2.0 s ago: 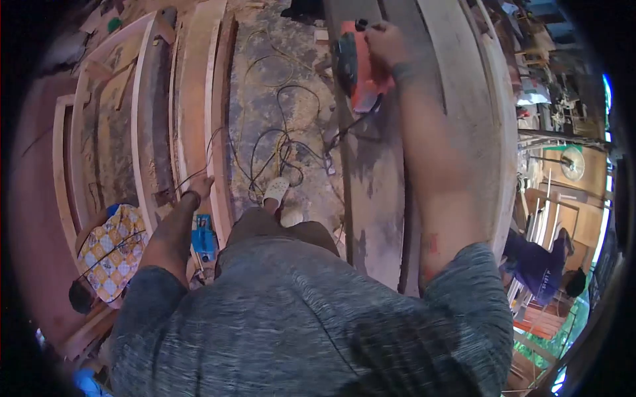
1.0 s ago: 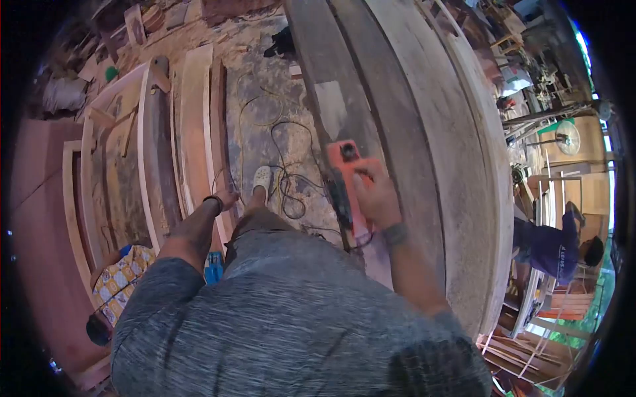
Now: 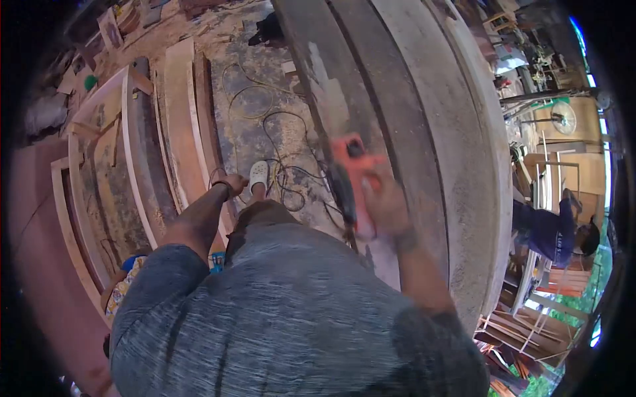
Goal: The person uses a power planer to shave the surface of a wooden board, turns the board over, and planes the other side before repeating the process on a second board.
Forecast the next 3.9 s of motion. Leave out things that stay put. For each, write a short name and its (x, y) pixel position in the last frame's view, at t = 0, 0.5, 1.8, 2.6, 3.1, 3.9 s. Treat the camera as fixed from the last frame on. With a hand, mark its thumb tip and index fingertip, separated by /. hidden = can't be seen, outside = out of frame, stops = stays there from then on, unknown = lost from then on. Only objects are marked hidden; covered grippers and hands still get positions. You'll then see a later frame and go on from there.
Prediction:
orange power planer: (355, 185) (339, 132) (382, 210) (329, 58) (314, 28) (398, 222)
black power cord: (333, 213) (336, 203) hidden (326, 123) (311, 88) hidden
left hand: (246, 185)/(244, 184) (268, 176)/(268, 177) (283, 165)/(277, 170) (235, 177)/(233, 179) (231, 169)/(229, 173) (394, 202)/(399, 199)
right hand: (365, 184)/(368, 173) (348, 118)/(349, 109) (390, 220)/(393, 211) (334, 30)/(335, 27) outside (404, 219)/(407, 210)

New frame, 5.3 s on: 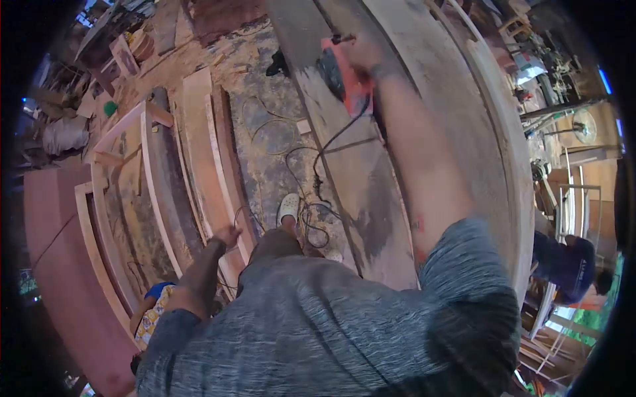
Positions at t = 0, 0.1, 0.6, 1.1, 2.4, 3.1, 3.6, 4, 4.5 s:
orange power planer: (344, 75) (357, 109) (412, 280) (371, 134) (367, 193) (323, 80) (387, 283) (357, 225) (306, 103)
black power cord: (334, 138) (336, 155) (349, 186) (361, 216) (364, 269) (316, 144) (336, 214) (356, 285) (309, 170)
left hand: (241, 230)/(235, 234) (258, 194)/(253, 194) (339, 151)/(331, 156) (268, 204)/(269, 212) (295, 174)/(315, 189) (239, 206)/(254, 220) (312, 148)/(335, 162) (296, 159)/(315, 176) (247, 221)/(249, 233)
right hand: (342, 44)/(342, 43) (357, 80)/(360, 73) (421, 289)/(426, 277) (377, 105)/(381, 97) (376, 176)/(378, 162) (317, 52)/(323, 45) (392, 304)/(394, 291) (367, 232)/(369, 219) (306, 73)/(311, 66)

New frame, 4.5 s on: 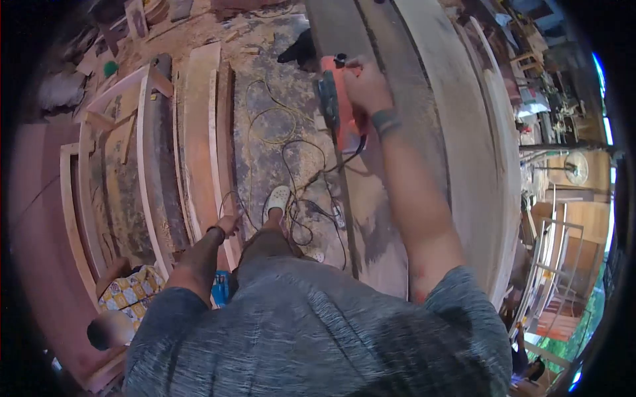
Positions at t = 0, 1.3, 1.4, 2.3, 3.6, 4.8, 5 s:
orange power planer: (340, 101) (383, 183) (384, 184) outside (357, 30) (388, 98) (376, 55)
black power cord: (329, 170) hidden hidden (338, 41) (348, 120) (359, 148) (354, 108)
left hand: (242, 210)/(241, 222) (274, 159)/(268, 158) (284, 163)/(280, 162) (251, 91)/(246, 100) (308, 151)/(314, 143) (318, 134)/(323, 133) (311, 103)/(312, 102)
right hand: (349, 71)/(352, 65) (395, 183)/(400, 174) (395, 186)/(399, 179) outside (362, 6)/(367, 9) (400, 100)/(403, 94) (388, 45)/(392, 43)

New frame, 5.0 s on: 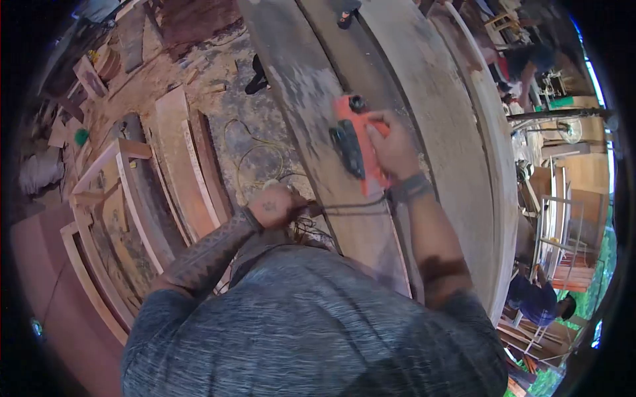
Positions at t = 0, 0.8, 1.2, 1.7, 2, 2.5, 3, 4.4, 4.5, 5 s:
orange power planer: (358, 143) (304, 52) (344, 207) (255, 48) (243, 5) (250, 37) (278, 75) (296, 61) (286, 40) outside
black power cord: (343, 206) (284, 111) (315, 239) (249, 120) (224, 56) (253, 115) (260, 138) (296, 159) (300, 143) (251, 49)
left hand: (299, 213)/(299, 208) (257, 127)/(255, 122) (288, 228)/(292, 223) (219, 130)/(221, 127) (201, 79)/(204, 77) (222, 118)/(227, 114) (237, 127)/(245, 124) (252, 146)/(255, 142) (242, 136)/(247, 134) (222, 79)/(223, 79)
right hand: (371, 127)/(375, 117) (303, 27)/(309, 24) (353, 211)/(356, 194) (257, 27)/(263, 22) outside (252, 19)/(260, 16) (289, 70)/(293, 64) (305, 59)/(308, 53) (291, 32)/(296, 27) outside

